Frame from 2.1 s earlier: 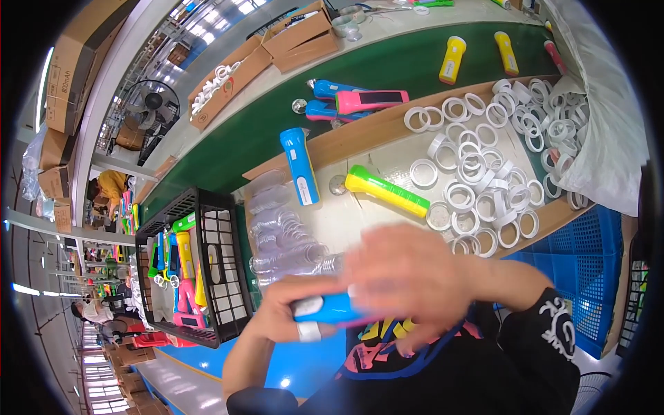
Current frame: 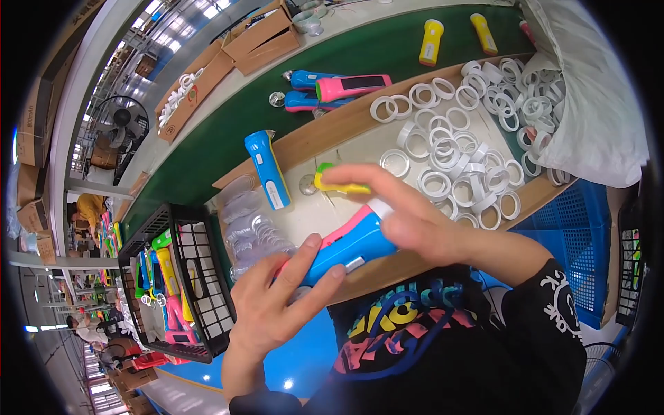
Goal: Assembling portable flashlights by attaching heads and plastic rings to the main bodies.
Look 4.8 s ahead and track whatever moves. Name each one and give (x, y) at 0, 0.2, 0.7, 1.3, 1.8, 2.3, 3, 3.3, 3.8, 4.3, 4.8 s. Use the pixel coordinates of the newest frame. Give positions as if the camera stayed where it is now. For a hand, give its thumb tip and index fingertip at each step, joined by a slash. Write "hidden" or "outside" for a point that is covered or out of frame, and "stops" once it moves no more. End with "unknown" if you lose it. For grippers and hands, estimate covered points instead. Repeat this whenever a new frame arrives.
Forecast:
blue and pink flashlight: (342, 249) (358, 244) (344, 256) (337, 224) (329, 280) (291, 272) (339, 231) stops
white plastic ring: (382, 210) (400, 228) (387, 244) (363, 231) (374, 233) (390, 226) (408, 204) (412, 186) (396, 206) (413, 186) (365, 224)
clear plastic lens: hidden hidden hidden (363, 231) (374, 233) (390, 226) (408, 203) hidden hidden hidden hidden
left hand: (324, 292)/(338, 267) (323, 272)/(344, 251) (347, 274)/(345, 229) (337, 264)/(321, 220) (311, 322)/(304, 270) (293, 309)/(267, 266) (404, 228)/(413, 211) unknown
right hand: (373, 221)/(334, 180) (366, 178)/(341, 197) (355, 256)/(337, 244) (372, 184)/(341, 190) (380, 184)/(349, 201) (399, 180)/(369, 198) (418, 174)/(400, 183) (431, 152)/(407, 164) (409, 175)/(389, 186) (428, 152)/(408, 171) (376, 190)/(359, 218)

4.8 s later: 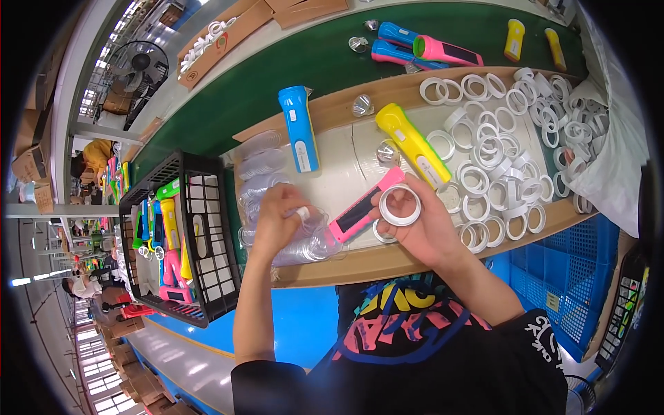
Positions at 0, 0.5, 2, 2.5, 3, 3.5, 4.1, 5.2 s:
blue and pink flashlight: (361, 210) (368, 206) (370, 250) (373, 226) (380, 214) (391, 235) (418, 268) (389, 233)
white plastic ring: (399, 204) (403, 203) (396, 201) (407, 192) (417, 185) (406, 183) (447, 218) (408, 182)
clear plastic lens: (294, 211) (407, 203) hidden hidden hidden hidden hidden (425, 170)
left hand: (304, 210)/(306, 202) (354, 225)/(347, 195) (345, 285)/(357, 249) (347, 262)/(368, 232) (375, 249)/(381, 217) (374, 251)/(396, 241) (397, 315)/(444, 279) (376, 235)/(412, 233)
right hand: (417, 171)/(395, 197) (426, 174)/(401, 191) (423, 191)/(392, 190) (419, 177)/(393, 178) (419, 156)/(400, 173) (442, 176)/(415, 163) (489, 227)/(466, 221) (442, 172)/(417, 155)

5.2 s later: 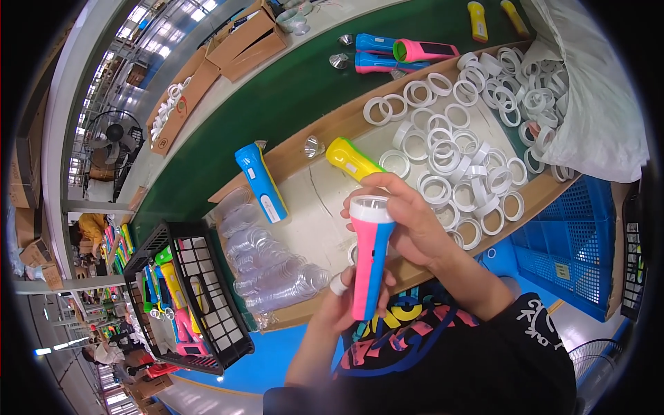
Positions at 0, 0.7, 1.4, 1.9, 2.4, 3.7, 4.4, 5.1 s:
blue and pink flashlight: (369, 257) (373, 250) (309, 51) stops
green and pink flashlight: (425, 51) (425, 51) (425, 51) (425, 51) (425, 51) (324, 74) outside (306, 242)
blue flashlight with pink underside: (388, 64) (388, 64) (388, 64) (388, 64) (388, 64) (323, 102) stops
white plastic ring: (372, 207) (379, 217) (297, 37) stops
white plastic ring: (354, 254) (354, 254) (356, 258) (357, 237) (429, 147) (423, 152) (391, 170) (384, 205)
clear plastic lens: (372, 201) (384, 213) hidden hidden hidden hidden hidden hidden
clear plastic lens: hidden hidden hidden (305, 265) (423, 156) (415, 160) (388, 171) hidden
left hand: (343, 270)/(383, 257) (391, 278)/(367, 249) (313, 277)/(318, 261) (317, 266)/(315, 260) (374, 72)/(374, 58) (282, 123)/(293, 102) (339, 82)/(340, 75) (347, 252)/(304, 201)
right hand: (387, 200)/(364, 187) (371, 219)/(374, 201) (372, 270)/(352, 256) (369, 211)/(348, 222) (441, 137)/(427, 154) (435, 137)/(420, 158) (411, 149)/(379, 160) (382, 188)/(363, 182)

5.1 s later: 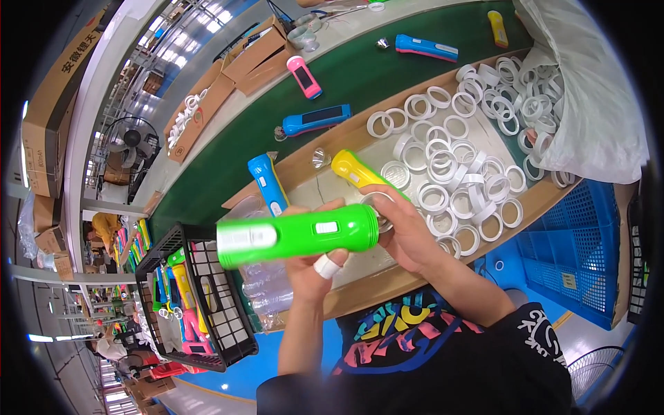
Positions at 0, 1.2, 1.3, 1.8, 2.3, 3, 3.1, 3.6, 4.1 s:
green and pink flashlight: (301, 234) (351, 246) (352, 250) (361, 251) (359, 251) (361, 231) (362, 235) (394, 283) (363, 256)
white plastic ring: (380, 211) (388, 215) (386, 220) (383, 216) (380, 212) (382, 189) (379, 193) (405, 224) (373, 203)
left hand: (344, 253)/(307, 207) (318, 279)/(334, 249) (322, 281)/(336, 253) (334, 297)/(338, 251) (359, 287)/(337, 246) (350, 276)/(358, 239) (360, 273)/(335, 237) (399, 333)/(412, 299) (365, 295)/(369, 264)
right hand: (380, 196)/(363, 191) (371, 192)/(350, 202) (369, 198)/(350, 209) (372, 206)/(362, 220) (370, 194)/(353, 200) (376, 180)/(354, 187) (388, 173)/(359, 176) (413, 235)/(390, 230) (383, 198)/(368, 200)

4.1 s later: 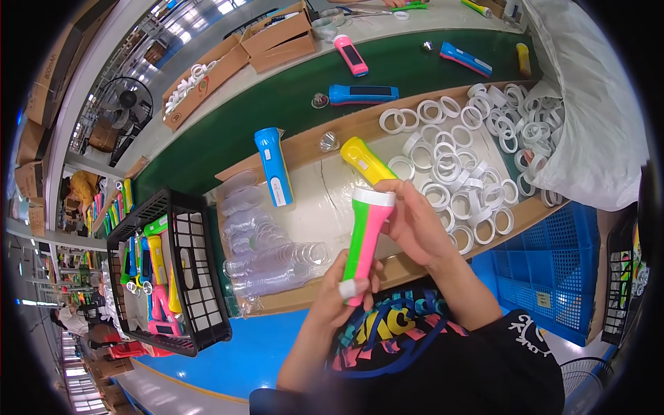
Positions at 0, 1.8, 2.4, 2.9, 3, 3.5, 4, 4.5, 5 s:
green and pink flashlight: (363, 244) (326, 151) (351, 94) stops
blue and pink flashlight: (466, 59) (466, 59) (466, 59) (466, 59) (466, 59) (504, 58) (457, 68) (448, 29) (385, 182)
white plastic ring: (373, 196) (329, 108) (323, 91) stops
white plastic ring: hidden (420, 194) (416, 208) (434, 167) (450, 160) (495, 161) (492, 165) (451, 164) (399, 213)
clear plastic lens: hidden hidden (309, 230) (432, 164) (450, 159) (495, 160) (492, 164) (451, 164) (399, 213)
left hand: (367, 280)/(370, 252) (320, 165)/(320, 152) (309, 243)/(316, 229) (427, 162)/(425, 155) (439, 157)/(439, 151) (475, 62)/(481, 53) (440, 80)/(436, 64) (443, 54)/(425, 52) (404, 210)/(373, 145)
right hand: (398, 185)/(381, 186) (411, 219)/(418, 198) (426, 200)/(431, 194) (451, 166)/(436, 149) (470, 158)/(449, 142) (507, 160)/(492, 146) (505, 165)/(488, 152) (469, 153)/(446, 143) (420, 187)/(385, 189)

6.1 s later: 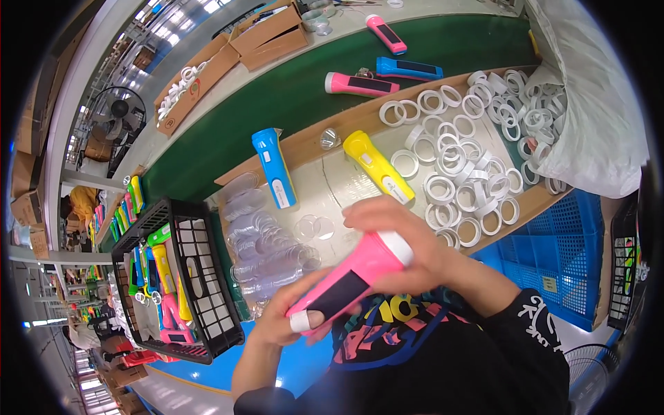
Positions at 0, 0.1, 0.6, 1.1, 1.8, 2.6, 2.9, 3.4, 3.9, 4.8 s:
blue and pink flashlight: (348, 282) (344, 319) (360, 279) (350, 244) (367, 238) (382, 221) (378, 238) (372, 250) (379, 243) (291, 109)
white plastic ring: (395, 247) (399, 248) (417, 255) (384, 210) (384, 196) (401, 188) (388, 193) (375, 200) (385, 204) (271, 99)
clear plastic lens: hidden hidden hidden hidden hidden hidden (389, 187) (375, 194) (386, 199) hidden
left hand: (320, 322)/(335, 276) (316, 335)/(347, 289) (339, 308)/(345, 270) (334, 277)/(342, 241) (376, 276)/(361, 242) (377, 257)/(362, 225) (381, 278)/(384, 244) (343, 267)/(388, 252) (393, 285)/(393, 260) (302, 176)/(284, 152)
right hand: (373, 291)/(356, 234) (384, 336)/(357, 280) (396, 274)/(369, 239) (386, 189)/(361, 198) (396, 181)/(372, 178) (394, 182)/(395, 176) (411, 180)/(377, 175) (400, 182)/(365, 184) (390, 204)/(371, 186) (409, 181)/(408, 166)

